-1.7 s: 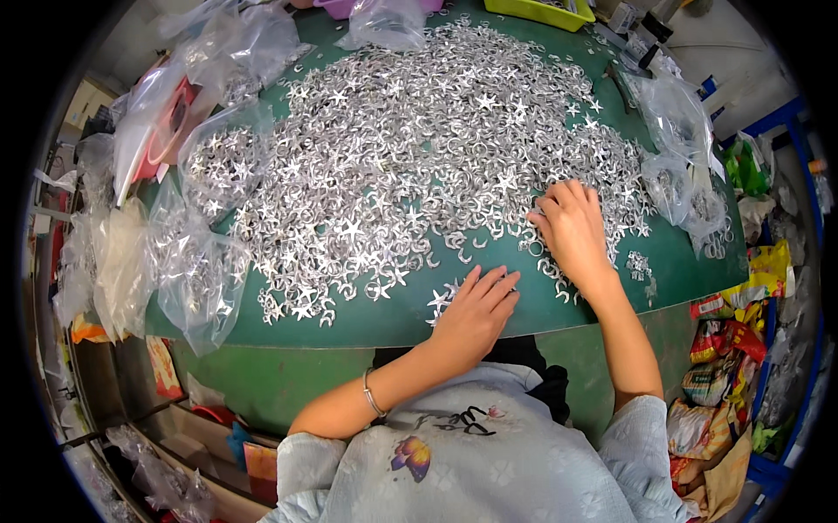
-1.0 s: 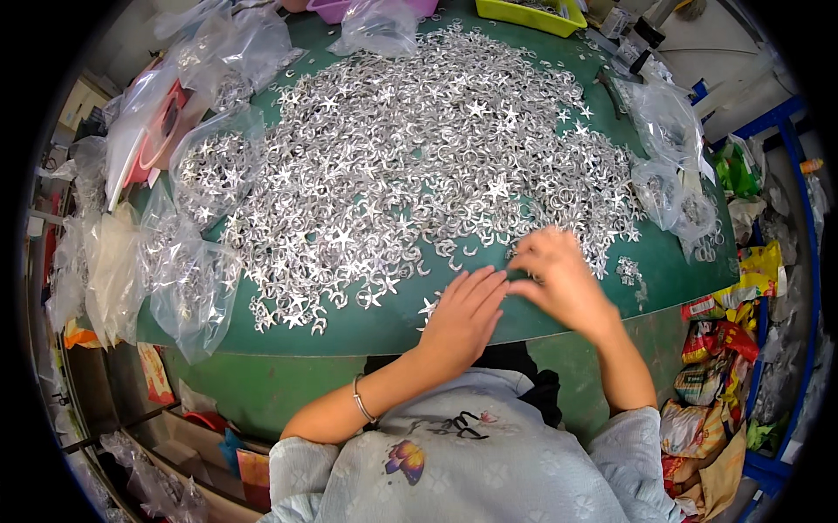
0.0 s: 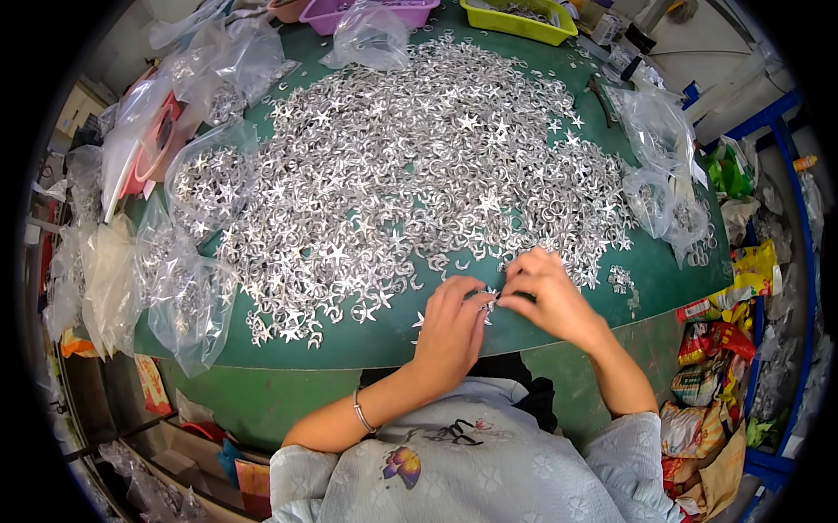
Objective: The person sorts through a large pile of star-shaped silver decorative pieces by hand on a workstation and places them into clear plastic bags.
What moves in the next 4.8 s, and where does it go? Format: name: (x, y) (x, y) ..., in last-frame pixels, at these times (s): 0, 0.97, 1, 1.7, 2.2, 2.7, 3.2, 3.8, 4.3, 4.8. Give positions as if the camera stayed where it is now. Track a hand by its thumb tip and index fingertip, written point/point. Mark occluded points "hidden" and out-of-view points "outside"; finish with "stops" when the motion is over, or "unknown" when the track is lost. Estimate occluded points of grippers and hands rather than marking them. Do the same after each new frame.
left hand: (484, 321)/(493, 294) (467, 307)/(473, 285) (466, 307)/(473, 285) (485, 303)/(493, 276) (490, 292)/(498, 270) (492, 314)/(503, 288) (488, 327)/(507, 301) (429, 288)/(429, 277) (218, 305)/(213, 294) (484, 305)/(479, 263)
right hand: (510, 288)/(516, 283) (541, 220)/(543, 218) (544, 219)/(545, 217) (534, 240)/(538, 231) (515, 306)/(514, 291) (534, 288)/(540, 268) (530, 262)/(534, 255) (492, 288)/(485, 269) (513, 285)/(509, 280) (547, 267)/(547, 262)

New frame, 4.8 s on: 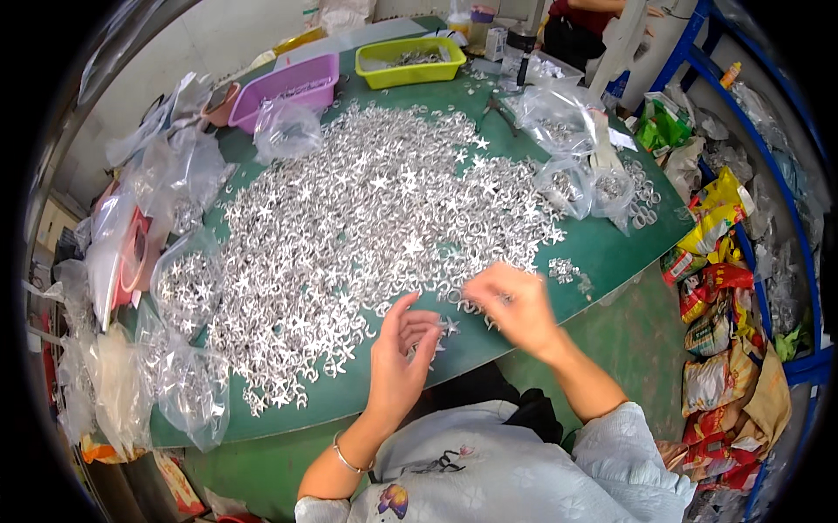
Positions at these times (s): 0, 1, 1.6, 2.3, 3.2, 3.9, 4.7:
left hand: (432, 334)/(418, 299) (420, 256)/(423, 227) (403, 251)/(409, 225) (471, 260)/(471, 253) (480, 247)/(480, 233) (435, 313)/(442, 302) (445, 355)/(452, 340)
right hand: (480, 284)/(478, 280) (417, 291)/(423, 241) (510, 246)/(518, 241) (493, 250)/(500, 248) (493, 263)/(495, 259) (472, 315)/(475, 312) (461, 329)/(461, 324)

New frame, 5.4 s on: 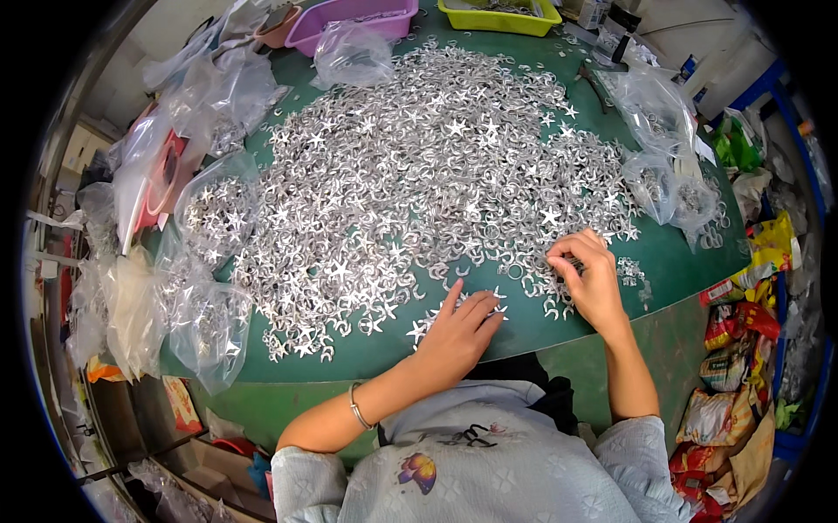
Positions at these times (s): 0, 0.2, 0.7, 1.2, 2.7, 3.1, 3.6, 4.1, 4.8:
handful of silver stars: (429, 326) (429, 326) (429, 326) (429, 326) (429, 326) (416, 354) (425, 373) (437, 381) (428, 410)
left hand: (486, 332)/(500, 316) (482, 323)/(489, 306) (434, 347)/(482, 361) (424, 340)/(486, 359) (416, 341)/(481, 350) (413, 341)/(473, 347) (417, 345)/(451, 337) (429, 346)/(457, 342) (438, 373)/(458, 373)
right hand: (549, 263)/(553, 259) (512, 298)/(513, 290) (465, 338)/(447, 302) (457, 375)/(427, 334) (463, 373)/(437, 322) (450, 376)/(408, 353) (453, 399)/(419, 384) (453, 399)/(428, 363) (458, 414)/(440, 398)

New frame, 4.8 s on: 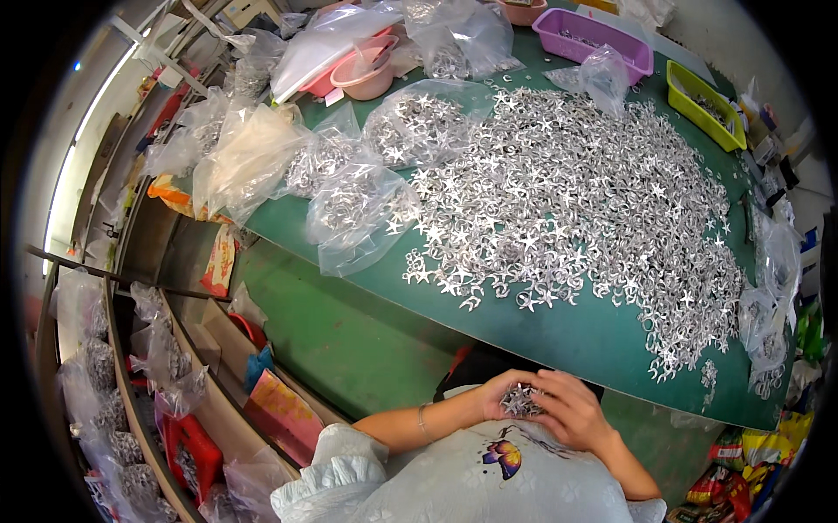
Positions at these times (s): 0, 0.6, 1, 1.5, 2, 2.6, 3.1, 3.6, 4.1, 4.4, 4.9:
clear plastic bag of silver stars: (422, 124) (422, 124) (422, 124) (411, 133) (402, 121) (433, 127) (438, 133) (430, 137) (426, 136) (423, 138) (409, 124)
handful of silver stars: (520, 400) (452, 153) hidden hidden hidden hidden hidden hidden hidden hidden hidden
left hand: (530, 374)/(547, 384) (437, 136)/(448, 124) (409, 92)/(416, 90) (435, 112)/(413, 95) (369, 101)/(365, 101) (384, 97)/(385, 102) (439, 138)/(434, 136) (394, 121)/(384, 122) (403, 88)/(408, 90) (390, 110)/(378, 107) (364, 103)/(377, 106)
right hand: (537, 417)/(535, 395) (555, 390)/(549, 380) (563, 341)/(556, 327) (461, 129)/(476, 151) (441, 89)/(447, 111) (475, 108)/(481, 128) (474, 138)/(479, 140) (496, 114)/(488, 123) (479, 147)/(481, 157) (487, 115)/(480, 111) (437, 81)/(452, 84)

